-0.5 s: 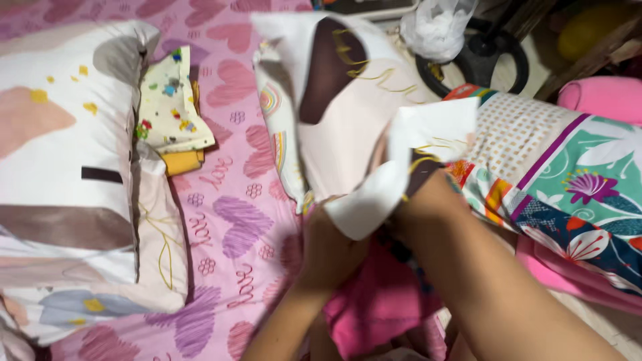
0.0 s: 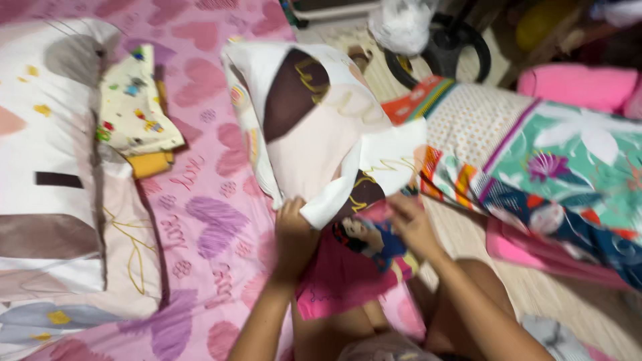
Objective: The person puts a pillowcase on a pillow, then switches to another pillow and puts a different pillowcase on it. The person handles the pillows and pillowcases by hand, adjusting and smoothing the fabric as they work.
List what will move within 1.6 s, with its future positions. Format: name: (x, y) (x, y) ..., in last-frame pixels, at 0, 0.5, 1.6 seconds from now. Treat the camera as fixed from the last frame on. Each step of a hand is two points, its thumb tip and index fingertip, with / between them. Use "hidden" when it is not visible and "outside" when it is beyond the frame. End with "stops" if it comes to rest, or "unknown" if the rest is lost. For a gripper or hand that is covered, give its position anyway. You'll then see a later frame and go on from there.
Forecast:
white pillowcase with peach and brown shapes: (323, 135) (338, 164) (395, 153)
pink Snow White pillow: (351, 261) (404, 265) (338, 240)
left hand: (318, 215)/(312, 203) (380, 327)/(389, 309) (372, 247)/(379, 253)
right hand: (392, 204)/(388, 189) (421, 156)/(406, 150) (425, 216)/(399, 205)

